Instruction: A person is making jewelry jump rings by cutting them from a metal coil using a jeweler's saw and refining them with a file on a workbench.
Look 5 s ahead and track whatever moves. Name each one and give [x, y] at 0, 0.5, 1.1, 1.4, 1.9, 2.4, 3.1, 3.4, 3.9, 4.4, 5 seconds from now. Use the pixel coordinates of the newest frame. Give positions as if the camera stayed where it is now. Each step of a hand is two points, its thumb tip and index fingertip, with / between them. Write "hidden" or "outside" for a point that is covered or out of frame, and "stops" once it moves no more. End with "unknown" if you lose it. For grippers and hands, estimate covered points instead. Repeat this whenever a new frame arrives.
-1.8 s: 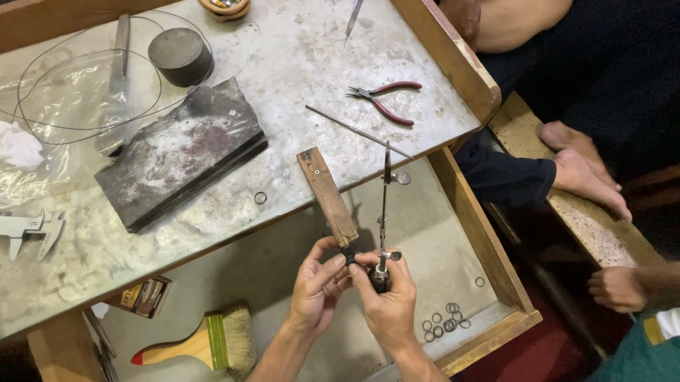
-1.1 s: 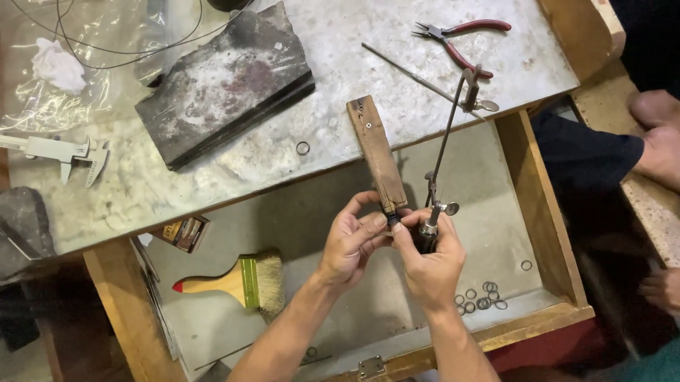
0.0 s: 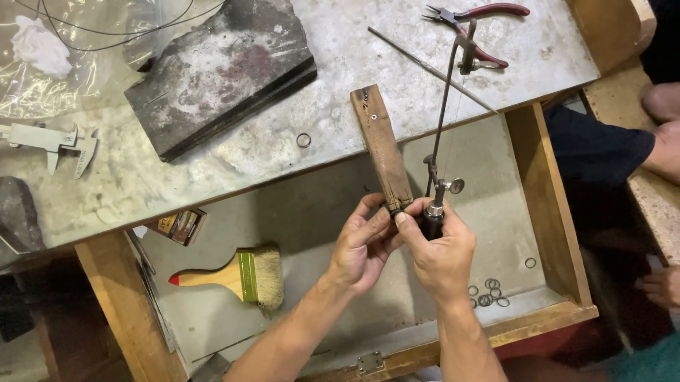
jeweler's saw with black handle: [443, 146] [446, 150] [446, 155] [451, 201] [416, 218] [414, 217] [415, 218] [407, 216] [422, 208] [422, 215] [414, 228]
right hand: [406, 214]/[411, 214] [402, 213]/[409, 214] [403, 214]/[411, 211] [427, 262]/[439, 225] [413, 265]/[417, 237] [412, 261]/[415, 236] [414, 263]/[418, 236] [418, 260]/[417, 237] [449, 245]/[438, 226] [434, 256]/[434, 233] [413, 275]/[417, 248]

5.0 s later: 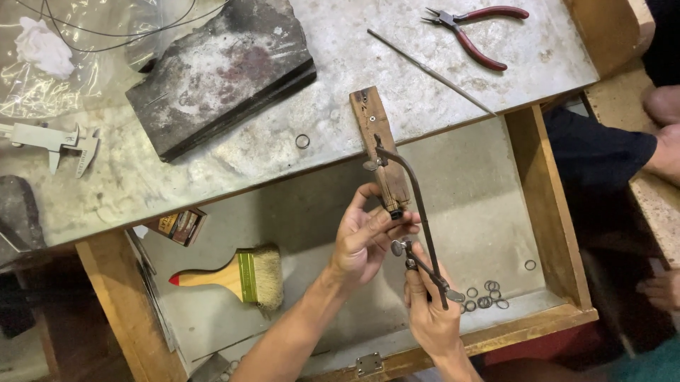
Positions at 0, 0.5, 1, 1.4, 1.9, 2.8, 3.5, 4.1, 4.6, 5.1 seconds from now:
jeweler's saw with black handle: [412, 229] [410, 232] [403, 231] [404, 232] [403, 223] [409, 247] [401, 214] [412, 253] [405, 228] [404, 223]
right hand: [411, 277]/[415, 250] [408, 281]/[414, 251] [411, 292]/[419, 259] [410, 294]/[410, 272] [407, 284]/[415, 254] [412, 305]/[417, 277] [404, 276]/[407, 249] [417, 309]/[424, 279] [407, 286]/[411, 260] [406, 287]/[411, 261]

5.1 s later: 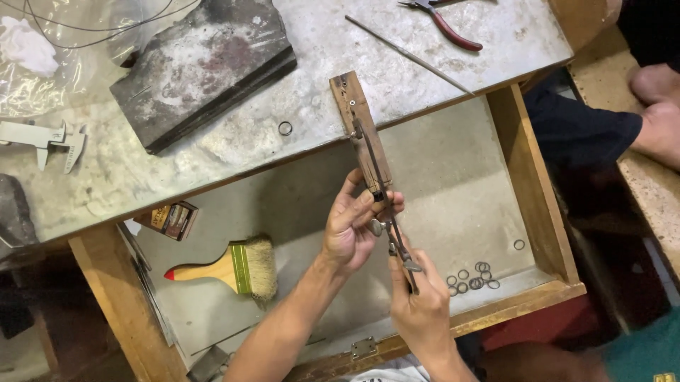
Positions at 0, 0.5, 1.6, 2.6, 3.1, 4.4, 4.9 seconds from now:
jeweler's saw with black handle: [387, 205] [394, 226] [373, 238] [397, 255] [398, 255] [494, 245] [488, 251]
left hand: [370, 197]/[367, 172] [369, 197]/[367, 171] [371, 208]/[364, 178] [372, 249]/[368, 242] [376, 249]/[375, 248] [439, 283]/[427, 277] [305, 168]/[278, 142]
right hand: [390, 266]/[395, 242] [399, 283]/[400, 258] [397, 286]/[399, 260] [403, 304]/[402, 275] [401, 302]/[399, 273] [499, 295]/[508, 279] [427, 235]/[439, 213]

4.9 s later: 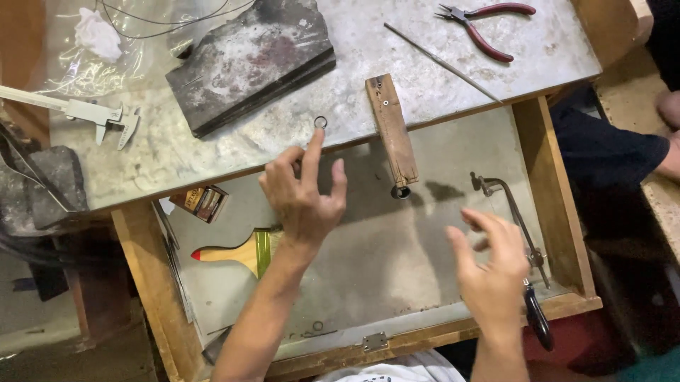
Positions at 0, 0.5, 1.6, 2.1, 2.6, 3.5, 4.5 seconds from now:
dark metal wire coil: [401, 192] [402, 214] [450, 265] [455, 270] stops
left hand: [339, 159]/[318, 132] [339, 162]/[337, 159] [423, 273]/[422, 260] [427, 273]/[427, 264] [429, 275]/[428, 266] [428, 276]/[429, 271] [424, 274]/[423, 268]
right hand: [449, 233]/[462, 213] [389, 215]/[399, 203] [441, 272]/[445, 253] [443, 276]/[449, 257] [444, 280]/[455, 260] stops

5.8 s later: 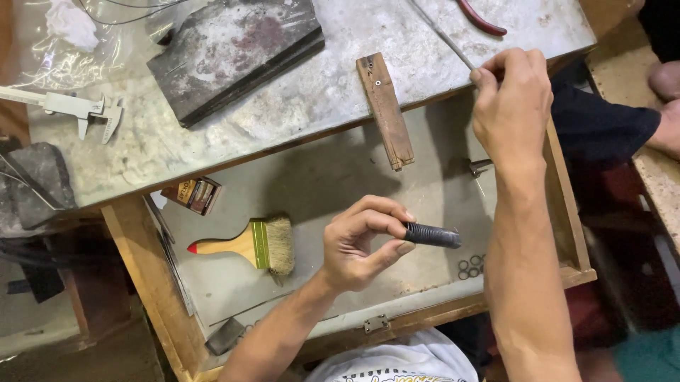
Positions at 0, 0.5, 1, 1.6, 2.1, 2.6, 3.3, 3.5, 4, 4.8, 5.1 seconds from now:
dark metal wire coil: [432, 236] [431, 229] [433, 228] [433, 230] [435, 231] [435, 230] [434, 229] [434, 228] [434, 233] [425, 244] [419, 263]
thin metal needle file: [441, 35] [458, 60] [566, 281] [501, 308] [499, 311] [500, 311] [494, 311] [497, 310] [564, 166] [448, 50] [448, 50]
left hand: [409, 244]/[402, 235] [409, 237]/[403, 227] [414, 235]/[409, 225] [418, 242]/[414, 231] [419, 245]/[414, 234] [419, 243]/[414, 234] [417, 241]/[412, 233] [418, 241]/[413, 233] [413, 239]/[407, 231] [404, 245]/[403, 235] [399, 258]/[400, 251]
right hand: [483, 71]/[487, 75] [472, 115]/[470, 122] [465, 247]/[479, 244] [436, 248]/[451, 260] [435, 250]/[449, 260] [432, 247]/[447, 259] [430, 244]/[438, 257] [432, 245]/[438, 253] [489, 169]/[484, 173] [438, 136]/[444, 118] [417, 278]/[435, 245]

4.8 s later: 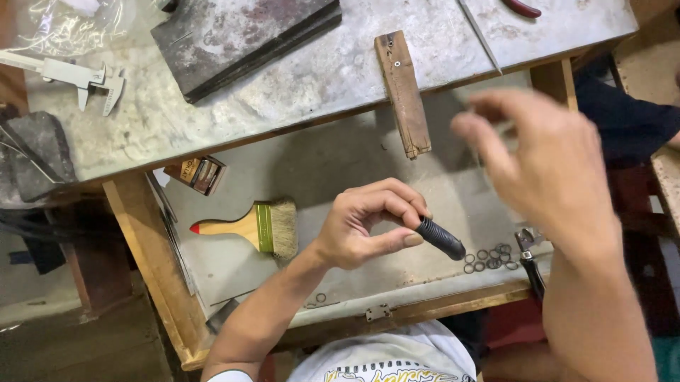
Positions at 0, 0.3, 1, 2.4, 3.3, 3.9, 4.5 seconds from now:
dark metal wire coil: [441, 238] [433, 257] [428, 277] [451, 219] [418, 175] [414, 165] [414, 165]
left hand: [419, 237]/[418, 227] [413, 251]/[414, 244] [406, 264]/[414, 257] [339, 92]/[333, 95] [411, 175]/[408, 164] [405, 168]/[405, 141] [406, 167]/[403, 148]
right hand: [461, 123]/[468, 104] [429, 272]/[450, 239] [416, 282]/[440, 261] [449, 226]/[448, 207] [419, 186]/[429, 182] [419, 164]/[426, 164] [418, 158]/[423, 158]

